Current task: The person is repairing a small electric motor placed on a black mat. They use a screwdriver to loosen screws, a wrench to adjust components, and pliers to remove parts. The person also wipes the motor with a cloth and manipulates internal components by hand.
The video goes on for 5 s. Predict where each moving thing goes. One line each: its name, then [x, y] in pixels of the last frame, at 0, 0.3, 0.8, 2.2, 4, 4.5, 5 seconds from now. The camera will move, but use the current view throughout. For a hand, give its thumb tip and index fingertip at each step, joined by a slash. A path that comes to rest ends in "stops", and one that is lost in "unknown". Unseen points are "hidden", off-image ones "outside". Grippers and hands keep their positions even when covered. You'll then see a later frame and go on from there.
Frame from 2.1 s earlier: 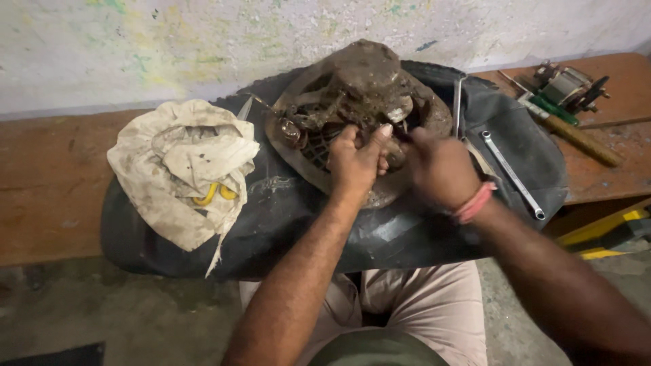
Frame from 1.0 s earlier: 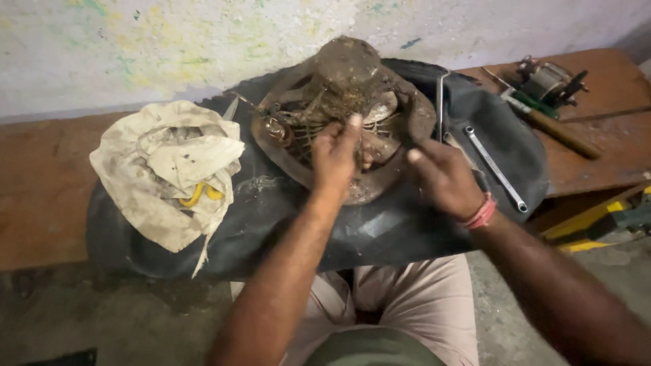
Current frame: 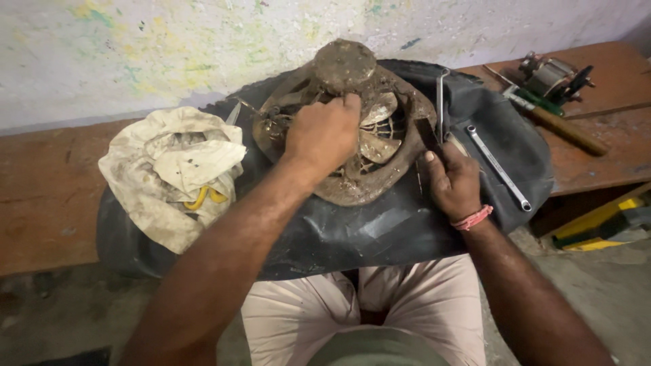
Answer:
flat metal scraper blade: [426, 135] [428, 137] [430, 137] hidden [477, 122] stops
left hand: [347, 117]/[344, 109] [350, 118]/[341, 112] [198, 159]/[195, 154] [335, 185]/[334, 175] [306, 184]/[304, 182] stops
right hand: [430, 152]/[433, 160] [430, 153]/[434, 159] [427, 156]/[434, 162] [440, 110]/[445, 87] unknown

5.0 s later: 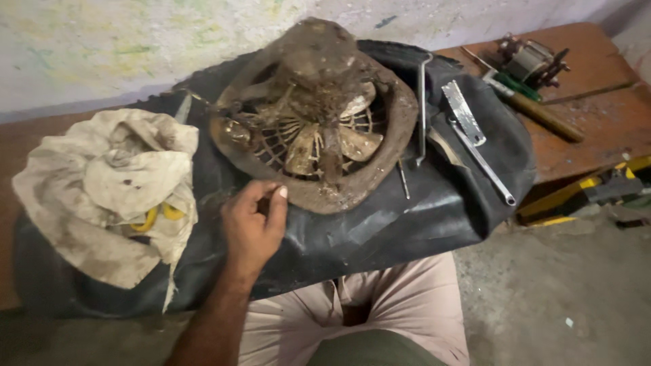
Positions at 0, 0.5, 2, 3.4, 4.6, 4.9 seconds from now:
offset ring wrench: [421, 109] [421, 109] [425, 82] [414, 117] [393, 157] [382, 164]
orange-handled pliers: hidden hidden [453, 70] [460, 90] stops
left hand: [281, 189]/[275, 186] [282, 188]/[276, 185] [284, 185]/[279, 186] [368, 189]/[363, 165] [343, 131]/[341, 122] [342, 131]/[337, 115]

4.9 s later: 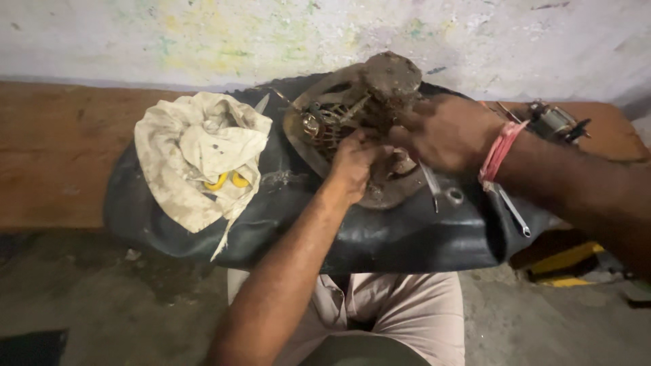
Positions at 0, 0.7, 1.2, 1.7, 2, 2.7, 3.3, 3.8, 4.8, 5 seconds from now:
offset ring wrench: [425, 172] [360, 178] [428, 194] [416, 125] [441, 154] [478, 117] [480, 133] stops
left hand: [388, 148]/[386, 135] [378, 143]/[382, 136] [384, 150]/[384, 136] [384, 148]/[384, 136] [384, 147]/[383, 137] [385, 135]/[379, 122] [387, 128]/[380, 122] [389, 132]/[371, 125] [386, 128]/[375, 127] [386, 131]/[378, 124]
right hand: [405, 148]/[399, 137] [378, 159]/[392, 148] [411, 169]/[407, 151] [465, 141]/[419, 136] [438, 151]/[417, 149] [468, 108]/[472, 107] [399, 137]/[399, 131] [402, 142]/[401, 132] [404, 146]/[402, 133] [405, 147]/[404, 134]

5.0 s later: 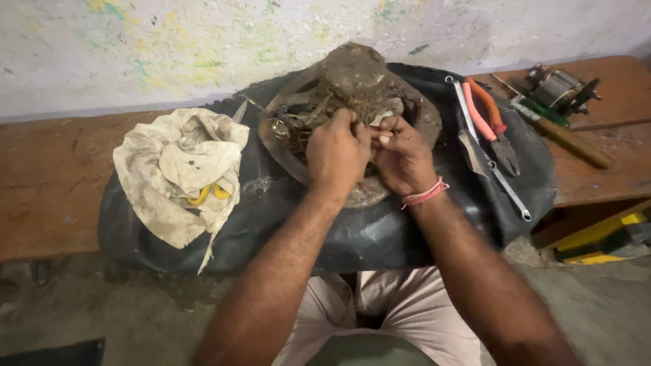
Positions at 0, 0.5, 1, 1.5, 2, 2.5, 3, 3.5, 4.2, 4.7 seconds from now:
stained white cloth: [181, 175] [181, 175] [181, 175] [181, 175] [181, 175] [179, 148] [189, 154] [198, 165] [192, 165] [192, 165]
yellow screwdriver: hidden hidden hidden hidden hidden hidden hidden hidden [464, 202] [467, 82]
left hand: [363, 124]/[354, 118] [366, 120]/[353, 120] [366, 121]/[353, 123] [362, 122]/[353, 122] [270, 108]/[251, 96] [180, 105]/[170, 125] [174, 130]/[171, 120] [207, 141]/[182, 122] [324, 188]/[320, 169] [351, 205]/[327, 158]
right hand: [386, 138]/[384, 125] [385, 139]/[384, 126] [385, 142]/[384, 127] [387, 139]/[383, 126] [385, 138]/[380, 122] [384, 137]/[378, 119] [408, 133]/[408, 121] [498, 156]/[506, 156] [478, 226]/[469, 219] [408, 111]/[406, 102]

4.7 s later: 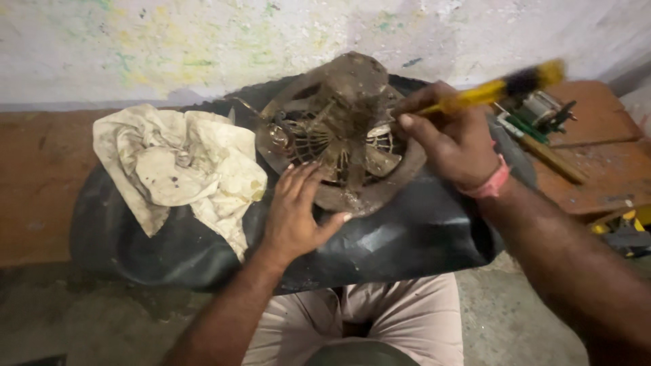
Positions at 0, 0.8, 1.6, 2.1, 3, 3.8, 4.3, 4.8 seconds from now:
yellow screwdriver: [468, 98] [424, 124] [432, 77] [451, 111] [478, 125] [448, 98] [438, 158] [449, 158]
left hand: [345, 214]/[322, 166] [355, 226]/[325, 175] stops
right hand: [409, 123]/[407, 114] [396, 143]/[398, 142] [389, 103]/[390, 108] [399, 117]/[399, 110] [421, 119]/[424, 116] [395, 115]/[395, 116] [387, 143]/[390, 140] [391, 143]/[392, 143]

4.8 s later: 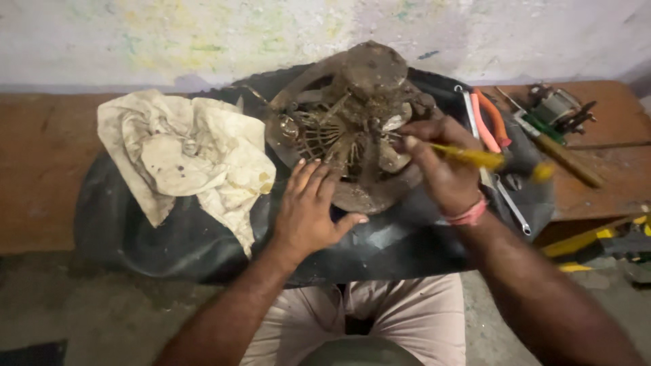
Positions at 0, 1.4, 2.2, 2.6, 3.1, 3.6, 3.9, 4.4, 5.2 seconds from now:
yellow screwdriver: [468, 157] [456, 164] [467, 139] [449, 110] [462, 120] [472, 121] [465, 113] [465, 125] [422, 191]
right hand: [407, 139]/[408, 139] [410, 140]/[415, 135] [417, 126]/[422, 128] [407, 113]/[410, 115] [411, 116]/[416, 119] [418, 118]/[424, 120] [415, 110]/[416, 114] [410, 120]/[415, 123] [387, 164]/[389, 154]

